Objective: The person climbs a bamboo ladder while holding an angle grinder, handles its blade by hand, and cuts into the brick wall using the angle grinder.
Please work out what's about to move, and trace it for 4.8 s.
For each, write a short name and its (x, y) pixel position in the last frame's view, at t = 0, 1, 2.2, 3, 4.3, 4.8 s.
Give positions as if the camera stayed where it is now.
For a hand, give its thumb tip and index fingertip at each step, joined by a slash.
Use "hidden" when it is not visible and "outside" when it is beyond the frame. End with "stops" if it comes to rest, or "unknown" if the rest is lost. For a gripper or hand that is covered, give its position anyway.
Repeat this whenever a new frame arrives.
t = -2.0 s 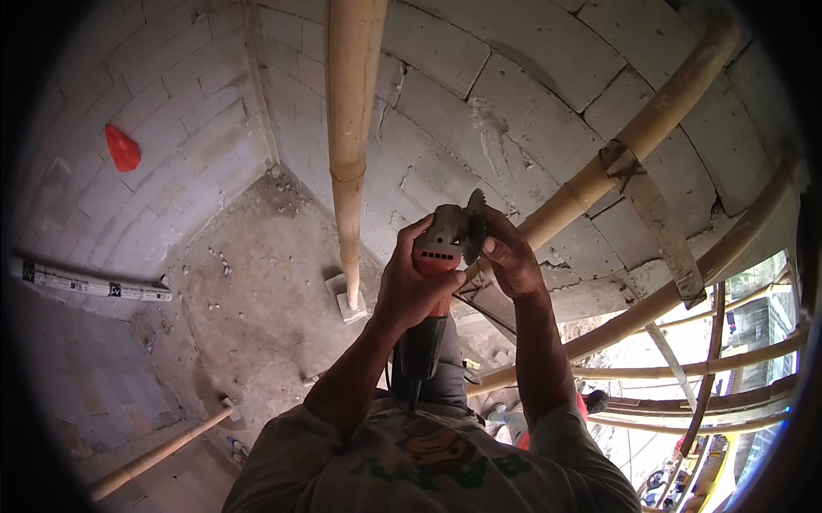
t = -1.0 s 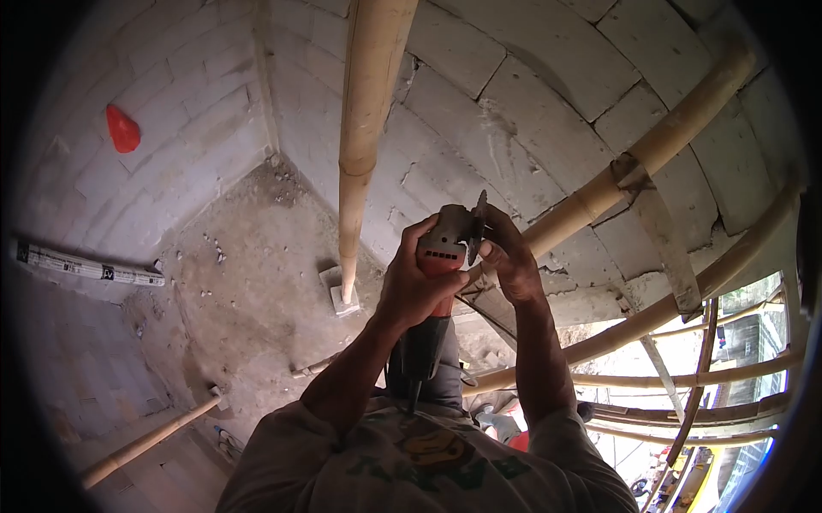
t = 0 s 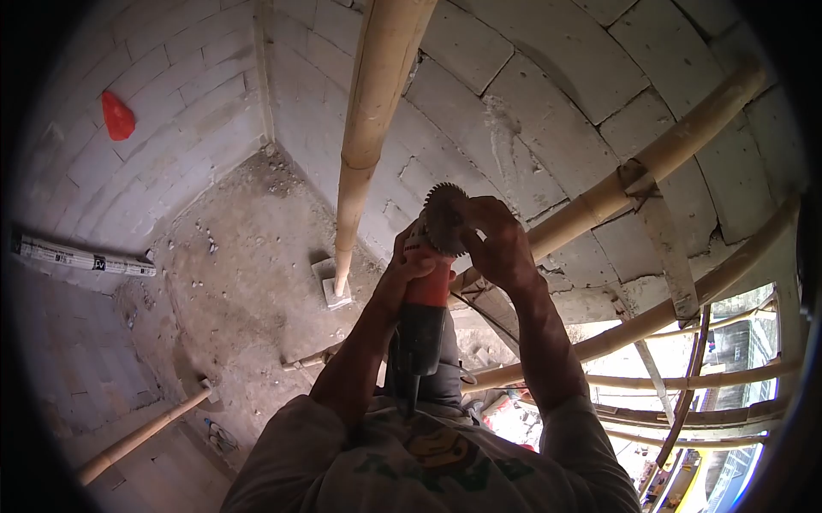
red and black angle grinder with toothed blade: (428, 287) (432, 289) (439, 288) (439, 288) (441, 290) (442, 298)
left hand: (432, 263)/(422, 221) (446, 265)/(418, 219) (462, 270)/(429, 219) (463, 270)/(429, 215) (453, 269)/(430, 208) (451, 276)/(453, 227)
right hand: (464, 227)/(461, 202) (463, 222)/(470, 218) (485, 211)/(481, 233) (481, 236)/(475, 197) (440, 237)/(482, 162) (462, 292)/(453, 211)

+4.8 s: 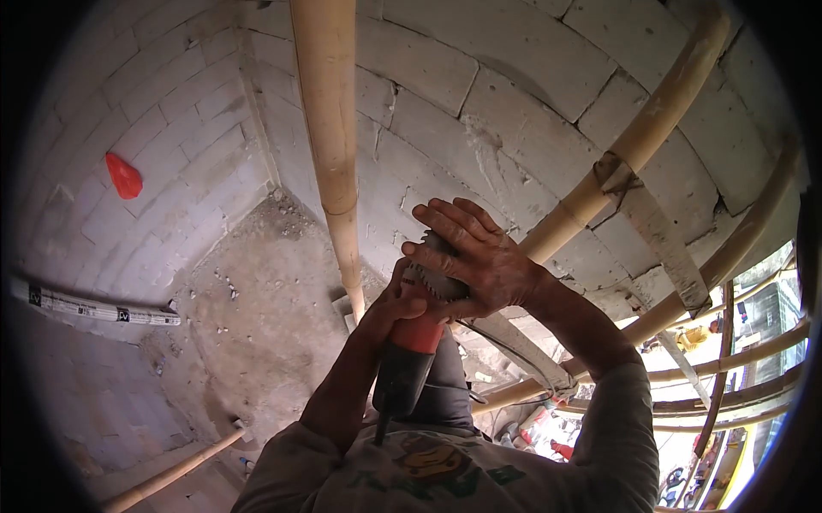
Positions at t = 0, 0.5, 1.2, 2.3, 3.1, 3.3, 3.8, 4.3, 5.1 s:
red and black angle grinder with toothed blade: (416, 328) (413, 322) (402, 324) (455, 271) (509, 233) (516, 261) (497, 245) (486, 255) (474, 249)
left hand: (421, 307)/(428, 257) (414, 301)/(420, 260) (405, 307)/(405, 256) (437, 313)/(405, 251) (496, 306)/(508, 289) (460, 315)/(499, 320) (477, 325)/(479, 298) (467, 320)/(466, 309) (460, 316)/(461, 303)
right hand: (433, 321)/(409, 247) (422, 285)/(415, 232) (406, 281)/(405, 224) (432, 290)/(456, 267) (506, 297)/(465, 280) (541, 283)/(480, 255) (529, 253)/(485, 234) (526, 259)/(479, 234) (514, 255)/(467, 233)

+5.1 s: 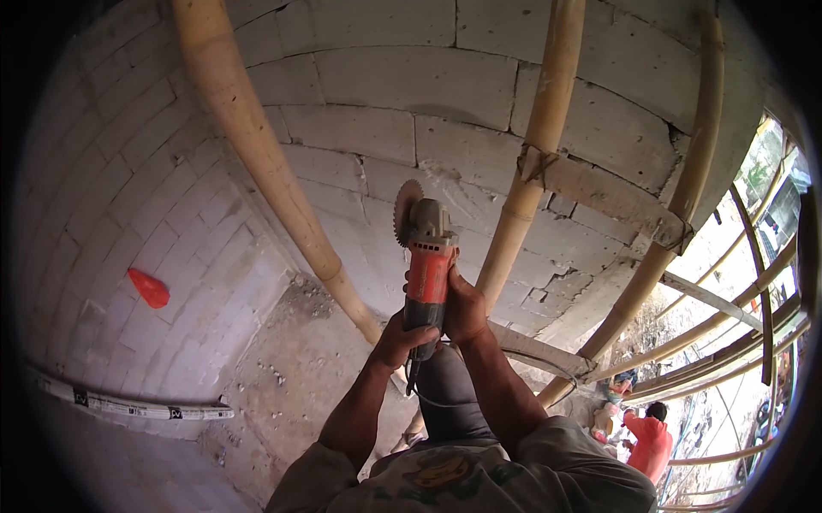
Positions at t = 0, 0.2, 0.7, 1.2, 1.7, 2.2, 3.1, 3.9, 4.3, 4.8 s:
left hand: (431, 330)/(437, 321) (433, 330)/(438, 321) (439, 331)/(437, 315) (440, 333)/(439, 318) (436, 335)/(438, 322) (438, 328)/(438, 320) (428, 335)/(431, 327) (435, 328)/(429, 315) (431, 331)/(424, 320) (432, 334)/(396, 319)
right hand: (459, 267)/(421, 262) (461, 266)/(421, 264) (463, 265)/(420, 263) (466, 268)/(423, 264) (464, 267)/(420, 260) (464, 262)/(426, 262) (451, 275)/(420, 276) (448, 263)/(413, 270) (445, 267)/(407, 275) (400, 294)/(411, 291)

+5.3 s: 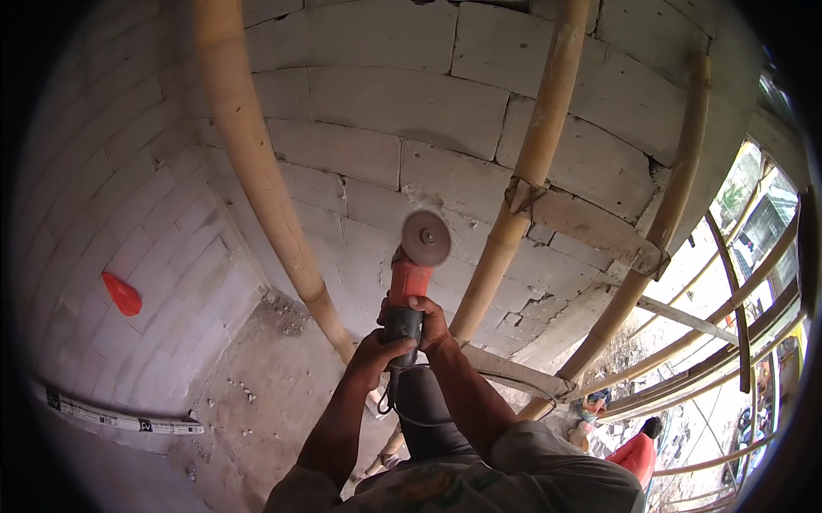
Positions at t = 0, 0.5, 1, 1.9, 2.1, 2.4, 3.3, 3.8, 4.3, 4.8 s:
red and black angle grinder with toothed blade: (410, 285) (403, 263) (429, 233) (440, 205) (438, 203) (441, 208) (449, 212) (446, 206) (449, 200) (452, 199)
left hand: (410, 341)/(407, 335) (421, 323)/(389, 310) (443, 284)/(412, 261) (449, 264)/(429, 228) (427, 260)/(408, 222) (288, 130)/(236, 91) (255, 60)/(206, 58) (249, 61)/(219, 59) (254, 60)/(208, 57) (253, 61)/(212, 57)
right hand: (413, 299)/(387, 298) (381, 276)/(403, 275) (410, 246)/(425, 246) (419, 213)/(430, 217) (419, 213)/(428, 215) (424, 214)/(440, 210) (431, 217)/(449, 215) (431, 211)/(447, 210) (434, 205)/(448, 204) (435, 203)/(449, 202)

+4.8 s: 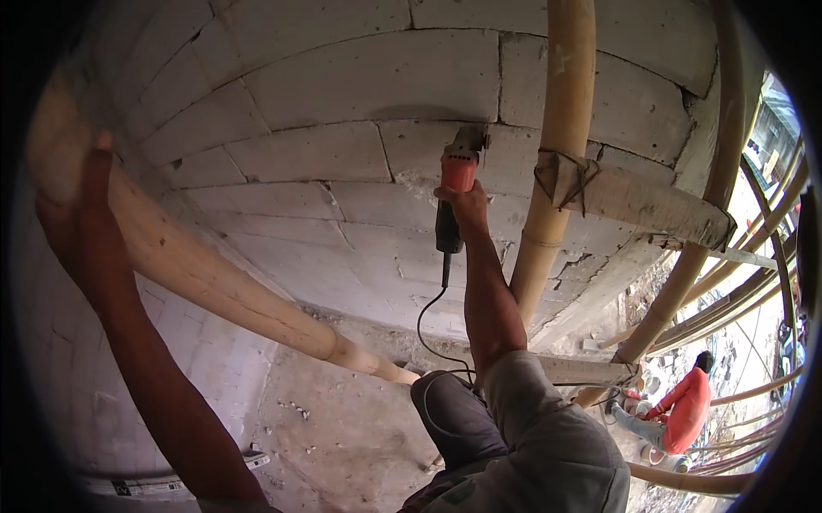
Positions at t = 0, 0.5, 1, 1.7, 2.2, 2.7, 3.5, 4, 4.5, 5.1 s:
red and black angle grinder with toothed blade: (459, 182) (457, 184) (456, 179) (457, 168) (457, 160) (422, 221) (445, 223) (447, 218) (449, 216) (455, 215)
left hand: (106, 136)/(76, 154) (109, 137)/(74, 155) (109, 137)/(67, 161) (104, 134)/(72, 154) (107, 137)/(69, 158) (107, 131)/(72, 154) (110, 131)/(66, 167) (435, 289)/(381, 269) (456, 256)/(449, 258) (459, 258)/(463, 255)
right hand: (440, 193)/(456, 185) (441, 194)/(454, 187) (440, 189)/(453, 182) (440, 178)/(453, 171) (440, 170)/(455, 163) (404, 239)/(422, 225) (425, 237)/(440, 227) (427, 229)/(438, 223) (432, 217)/(437, 220) (445, 217)/(450, 219)

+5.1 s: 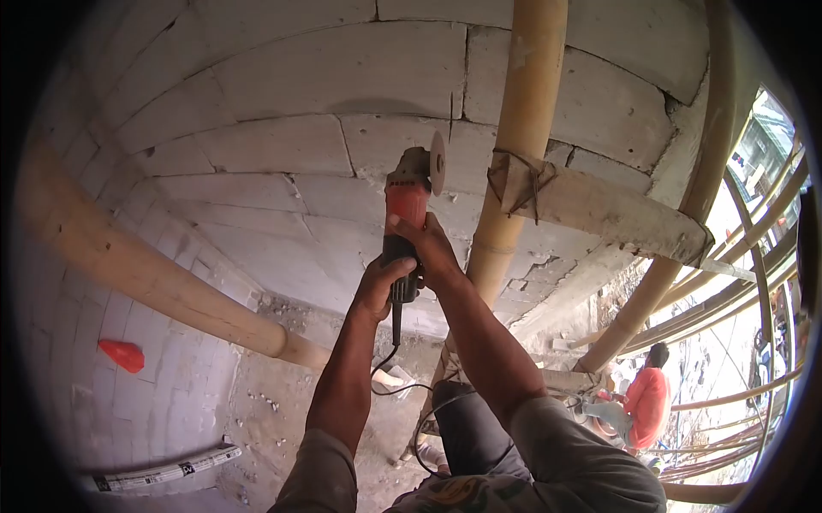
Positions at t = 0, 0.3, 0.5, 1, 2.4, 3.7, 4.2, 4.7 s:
red and black angle grinder with toothed blade: (406, 215) (403, 235) (400, 227) (408, 220) (446, 204) (451, 201) (452, 208) (450, 218)
left hand: (407, 260)/(414, 256) (365, 267)/(405, 276) (364, 255)/(400, 272) (414, 282)/(409, 283) (89, 190)/(69, 180) (94, 196)/(68, 189) (77, 216)/(51, 199) (89, 219)/(64, 193)
right hand: (393, 217)/(402, 218) (398, 231)/(380, 228) (386, 225)/(384, 229) (388, 227)/(411, 222) (423, 206)/(438, 206) (429, 203)/(443, 205) (431, 211)/(444, 213) (430, 220)/(444, 222)

